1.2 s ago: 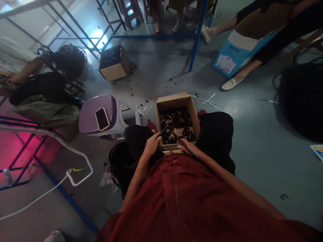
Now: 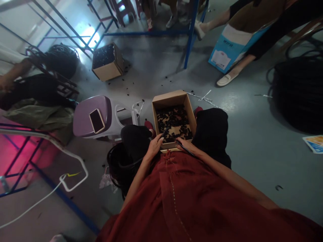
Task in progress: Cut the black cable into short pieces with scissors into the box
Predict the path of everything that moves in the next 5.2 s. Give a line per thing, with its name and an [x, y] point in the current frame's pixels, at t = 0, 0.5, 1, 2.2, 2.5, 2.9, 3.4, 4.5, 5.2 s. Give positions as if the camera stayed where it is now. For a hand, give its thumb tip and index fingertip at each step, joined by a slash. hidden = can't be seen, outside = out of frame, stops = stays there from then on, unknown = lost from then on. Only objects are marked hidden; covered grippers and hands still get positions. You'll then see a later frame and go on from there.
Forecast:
black-handled scissors: [180, 144] [179, 144] [179, 143] [179, 132] [180, 129] [182, 129] [179, 139] [178, 142] [178, 142]
black cable: [164, 135] [164, 135] [164, 135] [168, 137] [171, 138] [170, 138] [160, 129] [164, 132] [165, 134]
left hand: [163, 138]/[164, 135] [162, 138]/[163, 135] [162, 138]/[164, 135] [166, 140]/[167, 137] [170, 142]/[171, 139] [169, 143]/[170, 140] [159, 133]/[161, 132] [162, 137]/[164, 137] [164, 137]/[165, 139]
right hand: [177, 146]/[175, 142] [179, 146]/[175, 143] [179, 146]/[176, 143] [177, 137]/[176, 136] [175, 134]/[175, 131] [176, 133]/[177, 129] [175, 143]/[175, 137] [174, 145]/[174, 142] [176, 145]/[175, 143]

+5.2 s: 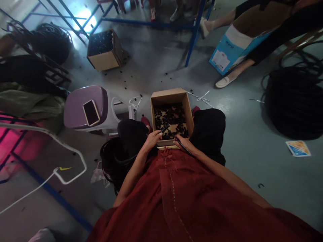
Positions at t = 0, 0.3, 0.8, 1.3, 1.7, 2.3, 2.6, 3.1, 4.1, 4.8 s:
black-handled scissors: [177, 140] [177, 140] [177, 140] [178, 138] [179, 138] [178, 125] [178, 126] [181, 127] [178, 140] [177, 141]
black cable: [164, 130] [165, 131] [165, 132] [167, 130] [168, 132] [170, 135] [171, 137] [172, 139] hidden [163, 129]
left hand: [163, 134]/[164, 135] [164, 134]/[165, 137] [164, 134]/[165, 138] [166, 133]/[167, 134] [167, 133]/[168, 134] [170, 140]/[170, 134] [169, 142]/[170, 138] [171, 143]/[172, 141] unknown
right hand: [175, 142]/[174, 141] [174, 142]/[173, 139] [174, 142]/[173, 140] [177, 140]/[176, 139] [177, 140]/[177, 138] [173, 132]/[175, 129] [174, 134]/[175, 129] [176, 133]/[177, 129] [174, 144]/[173, 140] [173, 145]/[173, 139]

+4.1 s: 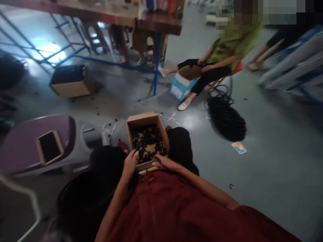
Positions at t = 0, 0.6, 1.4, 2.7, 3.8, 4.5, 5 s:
black-handled scissors: [156, 159] [156, 161] [157, 161] [156, 161] [153, 148] [155, 158] [156, 160]
black cable: hidden [141, 152] [143, 154] [142, 155] [145, 160] [136, 150] [140, 152]
right hand: [153, 164]/[152, 160] [153, 166]/[152, 160] [155, 165]/[154, 163] [155, 164]/[155, 163] [149, 155]/[149, 150] [153, 165]/[153, 159] [152, 166]/[151, 159]

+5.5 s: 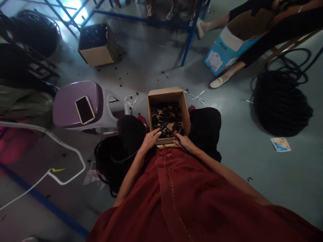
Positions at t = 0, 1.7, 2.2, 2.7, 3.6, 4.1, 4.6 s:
black-handled scissors: [177, 138] hidden [180, 127] [182, 111] [187, 105] [185, 104] [165, 109]
black cable: [163, 128] [157, 127] [163, 126] [165, 130] [156, 135] [151, 135] [125, 138]
left hand: [160, 133]/[162, 129] [158, 132]/[157, 127] [162, 132]/[164, 125] [159, 141]/[160, 134] unknown

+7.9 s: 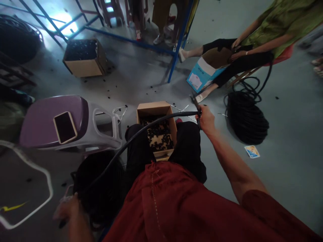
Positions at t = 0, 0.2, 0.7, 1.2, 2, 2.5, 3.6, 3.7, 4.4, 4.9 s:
black-handled scissors: [198, 110] [187, 117] [165, 126] [167, 123] [158, 128] [174, 125] [168, 123] [167, 124] [160, 124] [160, 123]
black cable: [139, 132] [149, 166] [162, 140] [151, 146] [156, 137] [154, 126] [153, 115] [154, 113] [149, 115] [151, 116]
right hand: [198, 115]/[199, 107] [188, 122]/[187, 114] [172, 131]/[167, 124] [173, 127]/[170, 121] [165, 133]/[161, 127] [168, 127]/[170, 122] [163, 124]/[163, 121] [163, 126]/[163, 123] [158, 126]/[157, 124] [157, 125]/[156, 124]

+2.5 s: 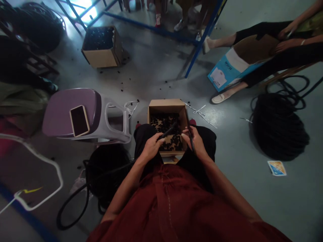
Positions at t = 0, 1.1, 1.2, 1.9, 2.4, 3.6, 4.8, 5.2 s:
black-handled scissors: [190, 133] [184, 129] [182, 129] [174, 127] stops
black cable: [167, 132] [167, 119] [168, 116] [162, 116] [163, 117] [165, 119] stops
left hand: [164, 140]/[166, 136] [165, 123]/[167, 121] [165, 120]/[167, 118] [161, 119]/[162, 119] [162, 120]/[163, 119] [163, 121]/[164, 120] stops
right hand: [183, 135]/[185, 129] [177, 130]/[177, 126] [177, 131]/[177, 127] [170, 130]/[170, 127] [170, 128]/[168, 126] [169, 128]/[168, 126] [169, 129]/[168, 126] [169, 129]/[169, 128]

